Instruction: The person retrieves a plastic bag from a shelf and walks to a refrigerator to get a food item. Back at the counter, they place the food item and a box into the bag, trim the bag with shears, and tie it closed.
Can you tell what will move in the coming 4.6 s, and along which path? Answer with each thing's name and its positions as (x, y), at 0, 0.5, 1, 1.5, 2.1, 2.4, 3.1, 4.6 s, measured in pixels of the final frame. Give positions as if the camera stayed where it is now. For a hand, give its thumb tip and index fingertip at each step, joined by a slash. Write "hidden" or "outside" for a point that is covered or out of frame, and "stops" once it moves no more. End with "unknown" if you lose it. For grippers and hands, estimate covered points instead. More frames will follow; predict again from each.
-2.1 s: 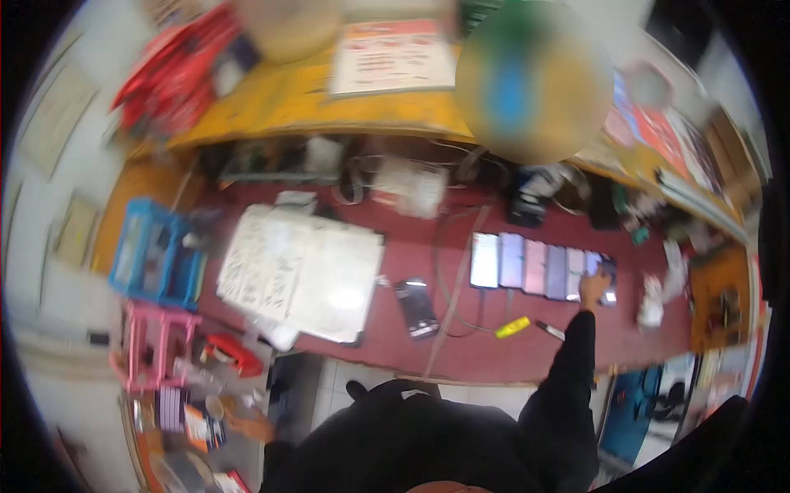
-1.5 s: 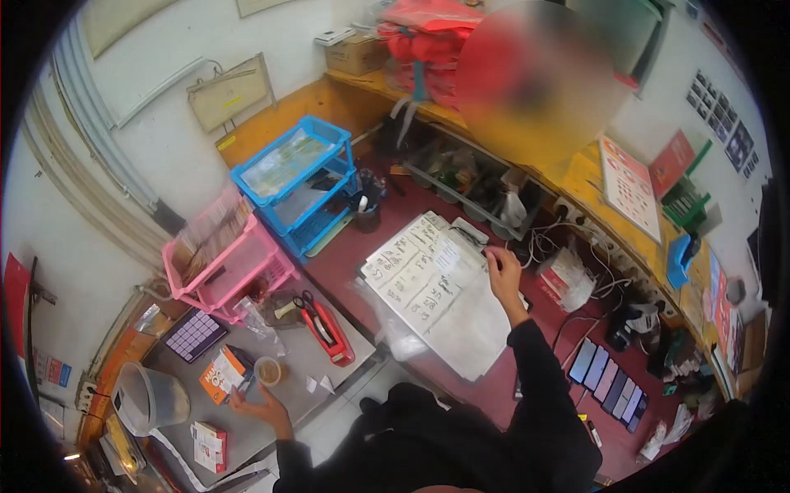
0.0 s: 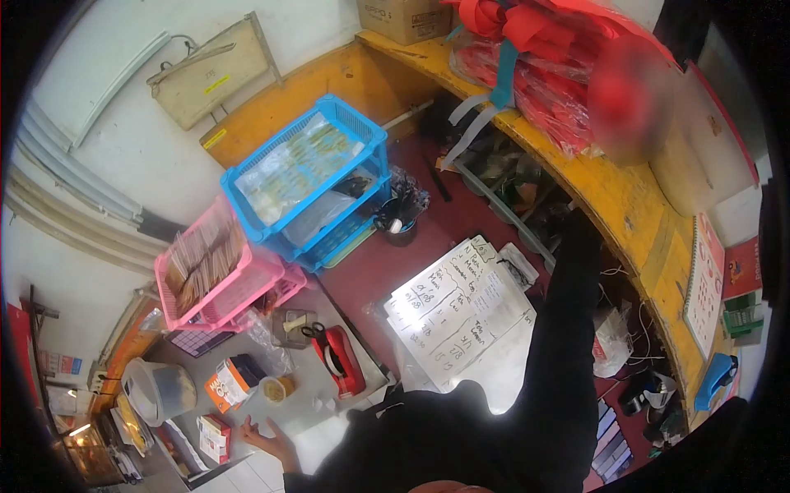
small clear plastic bag: hidden (548, 187) (434, 328) (427, 349) (406, 368) (343, 431) (282, 446) (261, 444)
left hand: (267, 422)/(247, 417) (288, 419)/(273, 414) (427, 363)/(417, 345) (432, 373)/(410, 336) (375, 394)/(377, 373) (252, 440)/(324, 418) (275, 452)/(279, 441) (256, 444)/(244, 437)
right hand: (567, 195)/(572, 194) (551, 210)/(552, 207) (494, 273)/(500, 280) (444, 350)/(439, 320) (431, 357)/(434, 301) (359, 423)/(371, 362) (273, 441)/(262, 414) (270, 442)/(272, 443)

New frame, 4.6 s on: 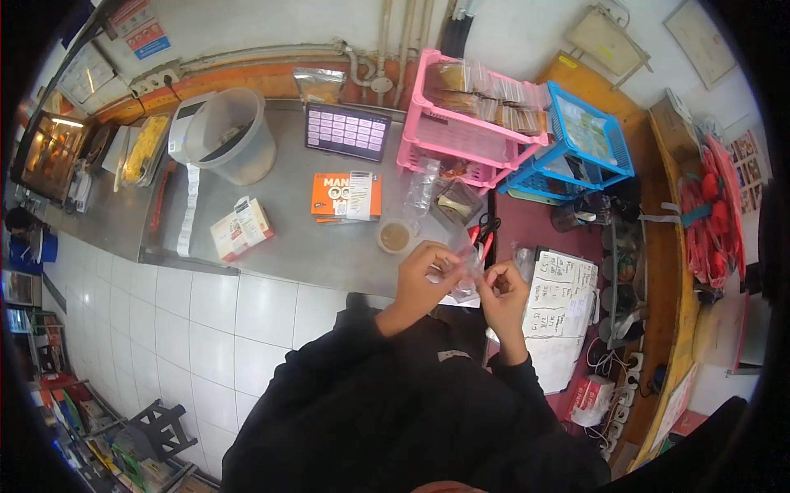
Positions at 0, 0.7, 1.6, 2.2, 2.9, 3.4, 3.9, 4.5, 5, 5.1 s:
small clear plastic bag: (465, 274) (468, 275) (461, 267) (451, 272) (458, 274) (459, 279) (449, 272) (443, 266) stops
left hand: (459, 270)/(457, 254) (460, 274)/(460, 261) (427, 247)/(436, 225) (433, 257)/(421, 271) (453, 279)/(455, 270) (457, 270)/(463, 266) (438, 251)/(451, 260) (442, 260)/(457, 263) (441, 265)/(435, 269) (443, 263)/(438, 267)
right hand: (478, 277)/(488, 280) (478, 282)/(484, 280) (491, 288)/(499, 272) (467, 277)/(478, 294) (477, 282)/(488, 285) (480, 280)/(490, 288) (476, 282)/(485, 285) (469, 279)/(475, 282) (464, 276)/(475, 287) (463, 277)/(475, 289)

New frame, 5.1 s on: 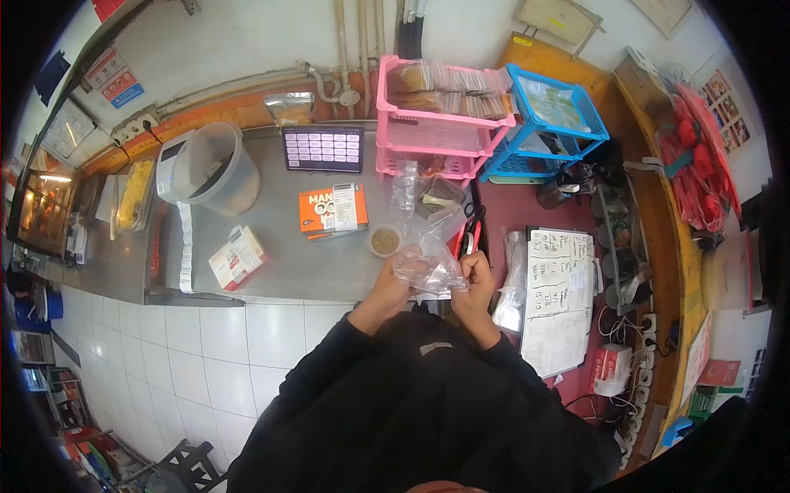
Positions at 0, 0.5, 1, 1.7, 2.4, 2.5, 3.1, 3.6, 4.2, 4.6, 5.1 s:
small clear plastic bag: (428, 261) (426, 257) (426, 269) (398, 274) (342, 279) (342, 274) (392, 250) (379, 250) (372, 259) (363, 264) (367, 264)
small lidded cup of brown sauce: (385, 240) (385, 240) (385, 240) (385, 240) (372, 238) (375, 233) (386, 249) (375, 252) (374, 263) (361, 264) (362, 263)
left hand: (427, 254)/(423, 258) (396, 247)/(395, 220) (399, 256)/(395, 266) (375, 275)/(382, 267) (329, 292)/(322, 271) (326, 286)/(319, 265) (390, 277)/(400, 260) (401, 285)/(411, 257) (360, 260)/(358, 247) (352, 258)/(348, 252) (347, 256)/(345, 257)
right hand: (450, 265)/(463, 274) (469, 267)/(475, 264) (460, 269)/(459, 266) (431, 263)/(425, 244) (370, 252)/(372, 221) (372, 246)/(378, 217) (406, 261)/(409, 248) (393, 264)/(407, 238) (367, 277)/(369, 240) (366, 267)/(376, 240) (408, 266)/(410, 273)

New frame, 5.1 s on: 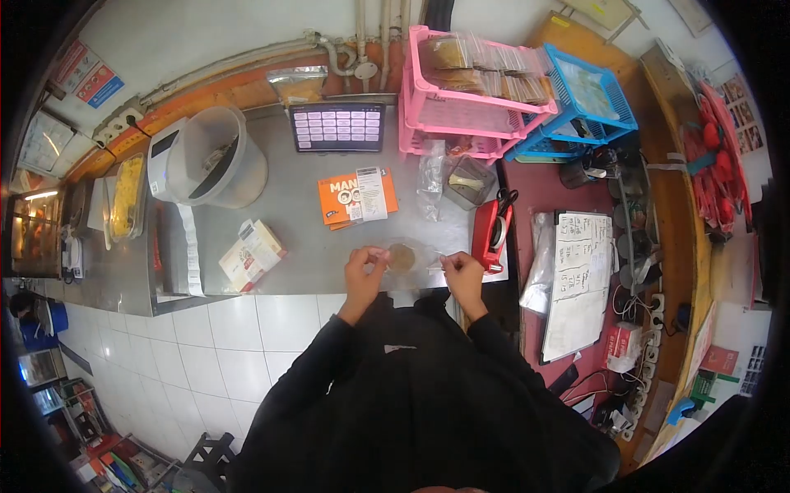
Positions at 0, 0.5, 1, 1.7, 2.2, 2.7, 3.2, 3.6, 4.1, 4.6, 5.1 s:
small clear plastic bag: (405, 260) (401, 260) (416, 262) hidden hidden (416, 247) (428, 253) (435, 256) (454, 239) hidden hidden
small lidded cup of brown sauce: (400, 259) (400, 261) hidden hidden hidden hidden (435, 255) (442, 247) (452, 236) hidden hidden
whiteboard with handwriting: (578, 286) (578, 286) (578, 286) (578, 286) (578, 286) (578, 286) (578, 286) (578, 286) (586, 284) (596, 282) (596, 280)
left hand: (386, 255)/(384, 255) (396, 250)/(400, 228) (420, 248)/(415, 220) (442, 235)/(435, 221) (415, 214)/(409, 204) (396, 212)/(394, 205) (425, 239)/(421, 218) (437, 263)/(437, 226) (542, 273)/(545, 271) (551, 270)/(555, 265) (553, 274)/(554, 270)
right hand: (446, 258)/(448, 265) (420, 239)/(413, 228) (410, 247)/(402, 242) (433, 260)/(438, 243) (424, 253)/(427, 246) (432, 268)/(432, 264) (436, 268)/(436, 262) (519, 297)/(515, 293) (577, 329)/(575, 326) (588, 326)/(584, 323) (585, 325)/(580, 322)

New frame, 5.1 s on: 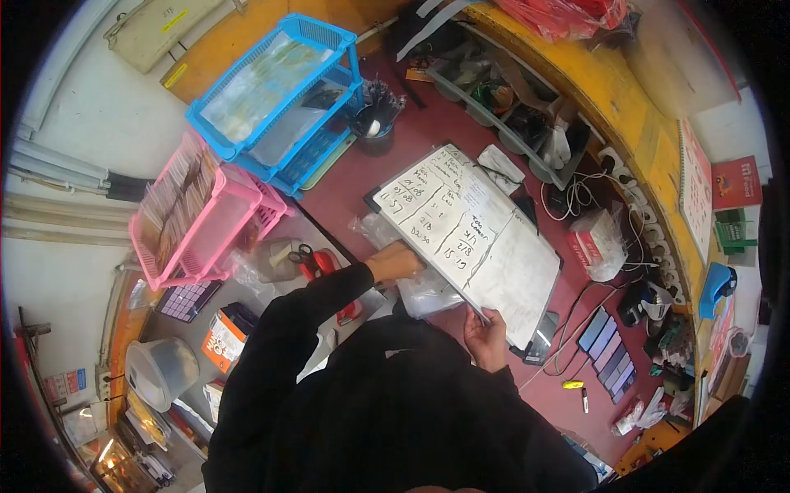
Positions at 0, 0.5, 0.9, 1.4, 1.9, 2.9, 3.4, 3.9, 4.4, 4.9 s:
whiteboard with handwriting: (469, 244) (469, 245) (467, 243) (400, 318) hidden hidden hidden hidden hidden hidden
large clear plastic bag: (413, 274) (414, 278) (335, 225) (254, 352) outside outside outside outside outside outside
left hand: (414, 274)/(413, 268) (416, 293)/(410, 284) (259, 202)/(277, 209) (278, 389)/(273, 395) outside outside outside outside outside outside
right hand: (485, 309)/(479, 305) (482, 308)/(475, 305) (464, 307)/(458, 306) (340, 351)/(344, 344) outside outside outside outside outside outside

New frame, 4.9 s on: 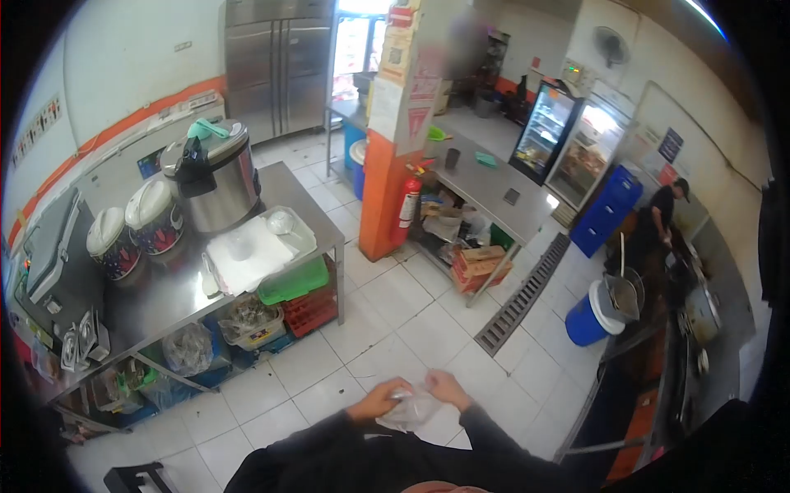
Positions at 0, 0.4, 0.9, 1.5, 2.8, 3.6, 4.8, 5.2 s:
large clear plastic bag: (410, 408) (384, 273) (380, 182) (313, 151) (287, 93) (296, 85) (283, 66) (280, 59)
stainless steel refrigerator door: (251, 52) (251, 52) (251, 52) (251, 52) (251, 52) (256, 44) (219, 68) (220, 69)
left hand: (400, 401)/(411, 392) (374, 271)/(371, 262) (374, 170)/(368, 168) (307, 149)/(298, 150) (258, 79)/(256, 78) (278, 55)/(274, 55) (240, 75)/(233, 78) (240, 74)/(233, 79)
right hand: (424, 384)/(429, 381) (396, 258)/(396, 256) (381, 181)/(381, 178) (314, 152)/(306, 155) (295, 89)/(296, 88) (297, 84)/(298, 83) (285, 62)/(284, 60) (284, 53)/(284, 51)

